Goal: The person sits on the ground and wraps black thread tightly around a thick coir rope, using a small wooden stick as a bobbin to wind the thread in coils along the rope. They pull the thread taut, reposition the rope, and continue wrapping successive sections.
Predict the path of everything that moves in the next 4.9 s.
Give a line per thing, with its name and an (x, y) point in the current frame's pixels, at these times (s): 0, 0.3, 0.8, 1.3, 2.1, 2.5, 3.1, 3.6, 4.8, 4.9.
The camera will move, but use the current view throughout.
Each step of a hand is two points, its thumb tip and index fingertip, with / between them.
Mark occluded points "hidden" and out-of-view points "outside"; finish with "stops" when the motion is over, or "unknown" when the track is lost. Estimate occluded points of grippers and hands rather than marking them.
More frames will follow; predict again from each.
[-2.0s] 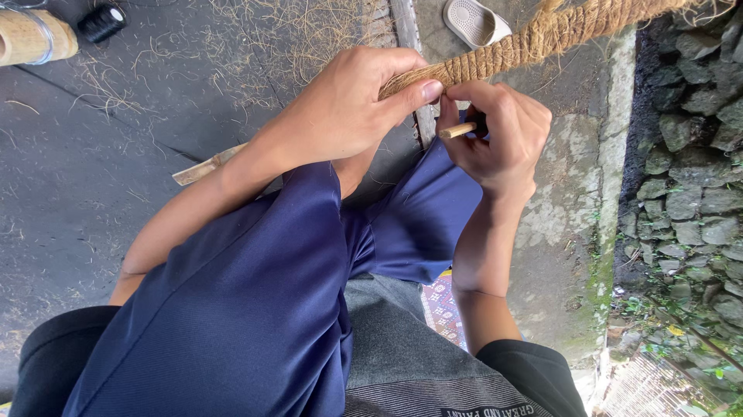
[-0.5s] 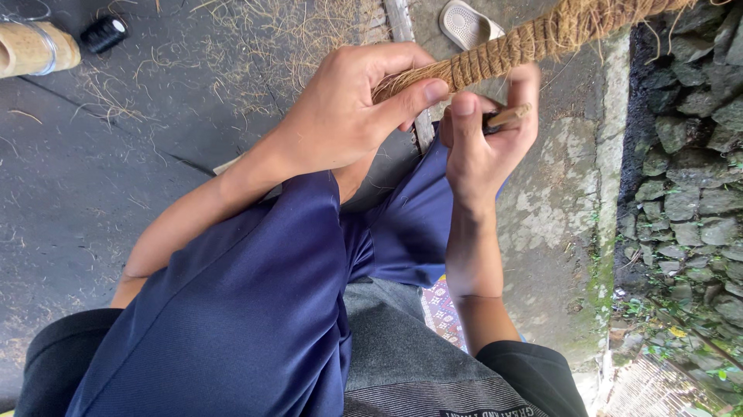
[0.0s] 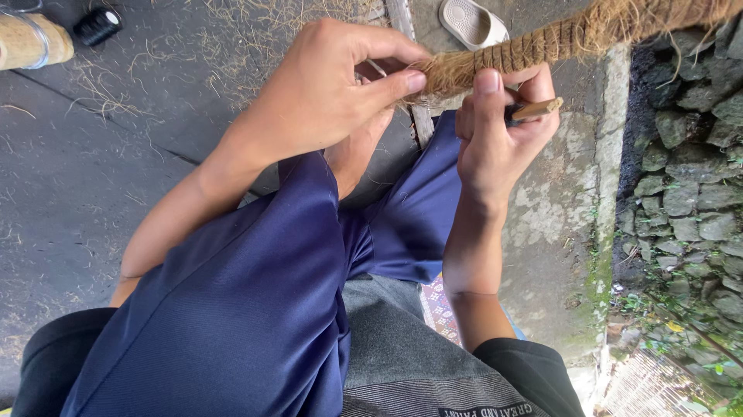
thick brown coir rope: (546, 45) (540, 49) (527, 67) (477, 38) (547, 45) (518, 25) (493, 19) (492, 26) (471, 16) (464, 15)
wooden stick bobbin with black thread: (511, 114) (526, 111) (515, 116) (504, 116) (503, 91) (506, 91) (473, 94) (473, 99) (488, 99) (490, 102)
left hand: (416, 80)/(426, 56) (403, 29)/(433, 34) (455, 85)/(462, 111) (439, 76)/(423, 102) (445, 112)/(452, 78) (441, 72)/(427, 70) (431, 66)/(415, 59) (432, 70)/(418, 59) (425, 58)/(407, 52) (416, 54)/(401, 54)
right hand: (495, 71)/(496, 93) (507, 75)/(504, 96) (492, 103)/(495, 82) (487, 90)/(482, 124) (478, 86)/(493, 62) (484, 76)/(490, 77) (493, 81)/(485, 76) (498, 96)/(501, 86) (509, 98)/(516, 95) (511, 103)/(521, 100)

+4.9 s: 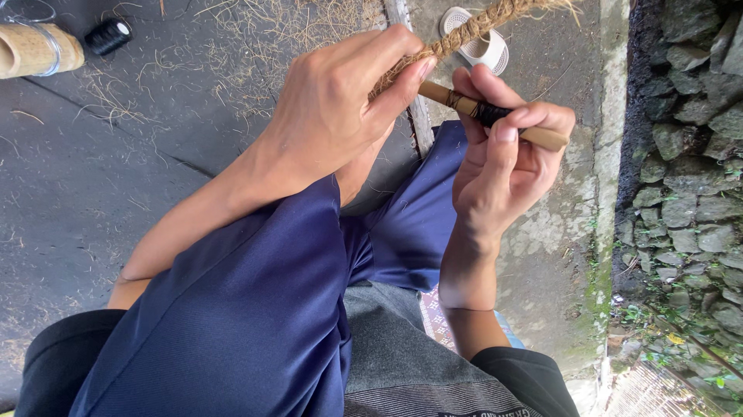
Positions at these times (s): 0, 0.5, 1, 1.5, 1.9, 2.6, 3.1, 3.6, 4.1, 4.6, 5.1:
thick brown coir rope: (464, 32) (505, 39) (546, 61) (535, 48) (548, 82) (548, 128) (552, 87) (529, 50) (506, 51) (505, 58) (532, 80)
wooden stick bobbin with black thread: (490, 115) (490, 113) (497, 95) (498, 91) (487, 143) (495, 152) (494, 168) (471, 132) (477, 121) (476, 129) (468, 132)
left hand: (418, 69)/(404, 68) (426, 87)/(408, 81) (433, 106)/(423, 97) (437, 95)/(420, 92) (432, 121)/(426, 106) (441, 148)/(442, 121) (449, 122)/(430, 112) (434, 102)/(420, 91) (429, 99)/(416, 90) (429, 102)/(434, 111) (432, 144)/(424, 122)
right hand: (510, 116)/(520, 113) (503, 120)/(519, 111) (504, 110)/(521, 104) (508, 110)/(527, 96) (476, 165)/(494, 182) (497, 186)/(531, 181) (502, 162)/(551, 162) (485, 129)/(488, 125) (504, 113)/(503, 104) (514, 114)/(508, 117) (508, 117)/(487, 114)

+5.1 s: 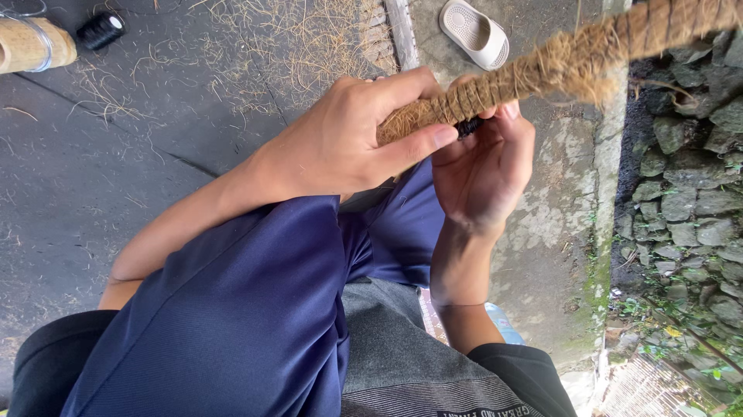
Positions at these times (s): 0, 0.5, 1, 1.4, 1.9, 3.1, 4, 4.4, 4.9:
thick brown coir rope: (534, 73) (536, 77) (518, 56) (507, 47) (544, 103) (510, 50) (491, 51) (498, 50) (553, 117)
wooden stick bobbin with black thread: (468, 126) (470, 132) (470, 135) (477, 131) (486, 157) (458, 81) (487, 119) (494, 126) (475, 91)
left hand: (432, 140)/(424, 117) (442, 140)/(438, 114) (436, 130)/(438, 108) (438, 113)/(431, 88) (436, 147)/(428, 112) (428, 105)/(417, 96) (413, 96)/(406, 116) (422, 93)/(429, 122) (426, 141)/(450, 135)
right hand: (509, 112)/(488, 109) (521, 123)/(499, 124) (521, 118)/(494, 128) (532, 112)/(503, 119) (547, 155)/(528, 145) (506, 39)/(482, 41) (475, 112)/(473, 129) (471, 109)/(491, 117) (488, 75)/(470, 69)

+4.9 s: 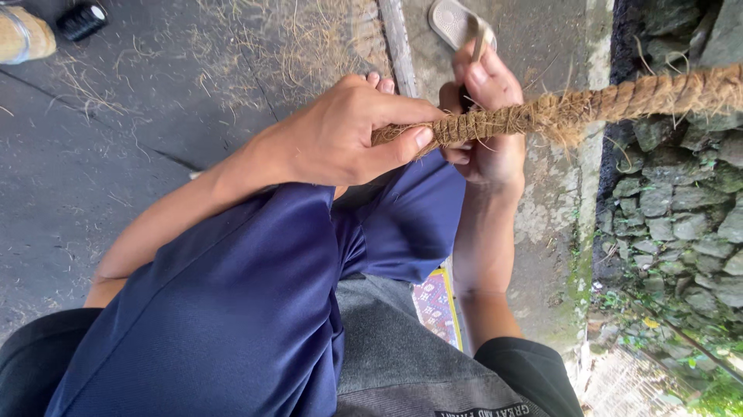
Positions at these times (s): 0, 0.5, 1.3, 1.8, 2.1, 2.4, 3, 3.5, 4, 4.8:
thick brown coir rope: (546, 112) (522, 55) (544, 112) (425, 22) (430, 22) (469, 20) (513, 44) (503, 36) (531, 86) (488, 27)
wooden stick bobbin with black thread: (468, 87) (474, 123) (466, 94) (448, 79) (447, 92) (449, 121) (451, 133) (449, 132) (439, 134) (443, 128)
left hand: (421, 137)/(445, 130) (417, 101)/(428, 100) (424, 129)/(446, 115) (391, 50)/(414, 61) (405, 70)/(417, 72) (399, 108)/(403, 72) (423, 142)/(409, 106) (423, 135)/(412, 108) (425, 138)/(428, 112) (421, 124)/(417, 109)
right hand: (481, 71)/(463, 64) (482, 100)/(474, 126) (494, 84)/(466, 85) (468, 72)/(440, 76) (480, 62)/(447, 85) (481, 122)/(464, 106) (432, 138)/(460, 174) (427, 144)/(430, 169) (496, 132)/(469, 96) (450, 141)/(438, 118)

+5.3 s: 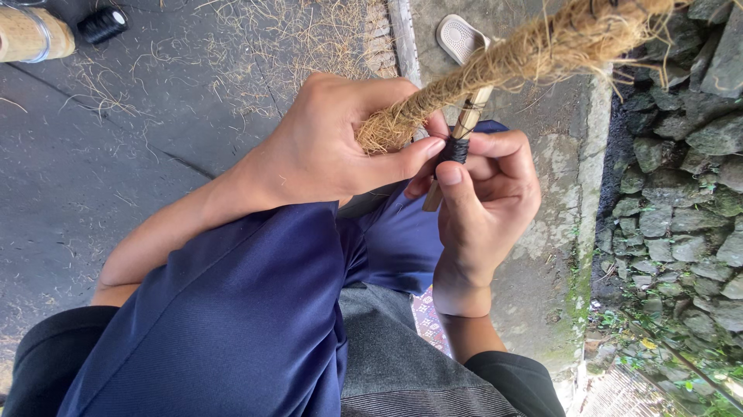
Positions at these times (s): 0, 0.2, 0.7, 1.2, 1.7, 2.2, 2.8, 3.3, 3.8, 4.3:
thick brown coir rope: (511, 60) (523, 65) (527, 77) (514, 66) (503, 64) (487, 59) (470, 49) (483, 56) (489, 62) (464, 54)
wooden stick bobbin with black thread: (456, 145) (455, 149) (453, 155) (442, 150) (437, 153) (439, 143) (438, 133) (428, 110) (442, 109) (450, 103)
left hand: (430, 149)/(424, 123) (432, 153)/(424, 127) (426, 159)/(426, 135) (425, 149)/(422, 133) (420, 147)/(428, 116) (417, 129)/(415, 110) (404, 109)/(395, 81) (417, 131)/(415, 106) (413, 132)/(416, 107) (409, 122)/(412, 107)
right hand: (449, 162)/(473, 147) (443, 163)/(469, 160) (439, 170)/(468, 167) (441, 164)/(454, 154) (456, 156)/(429, 145) (456, 139)/(433, 158) (460, 122)/(439, 142) (434, 116)/(435, 110) (448, 114)/(455, 124) (445, 105)/(454, 120)

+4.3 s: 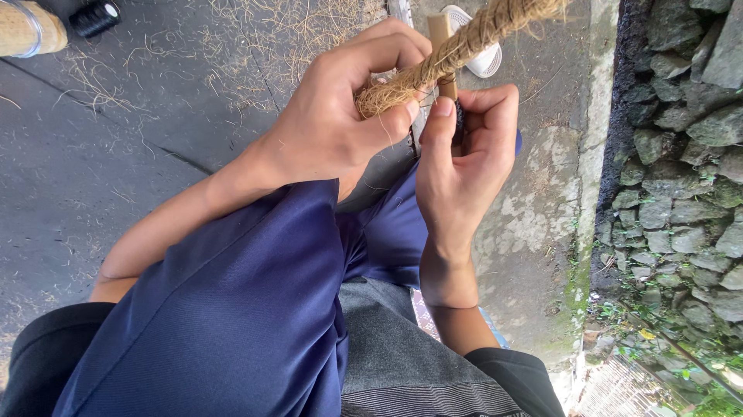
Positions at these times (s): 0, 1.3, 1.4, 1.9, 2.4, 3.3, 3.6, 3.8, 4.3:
thick brown coir rope: (464, 44) (445, 40) (469, 45) (479, 49) (454, 43) (456, 34) (456, 35) (465, 34) (496, 38)
wooden stick bobbin with black thread: (449, 95) (441, 97) (439, 102) (452, 120) (451, 105) (439, 115) (436, 93) (441, 98) (443, 105)
left hand: (408, 114)/(411, 99) (420, 91)/(424, 84) (419, 105)/(411, 100) (428, 110)/(432, 109) (422, 99)/(419, 96) (406, 89)/(403, 43) (403, 93)/(392, 54) (411, 94)/(400, 52) (412, 98)/(407, 66)
right hand: (444, 97)/(453, 113) (439, 105)/(445, 84) (437, 110)/(446, 81) (462, 93)/(442, 75) (468, 90)/(449, 90) (447, 94)/(447, 70) (443, 91)/(441, 71) (447, 91)/(444, 69) (436, 115)/(452, 89)

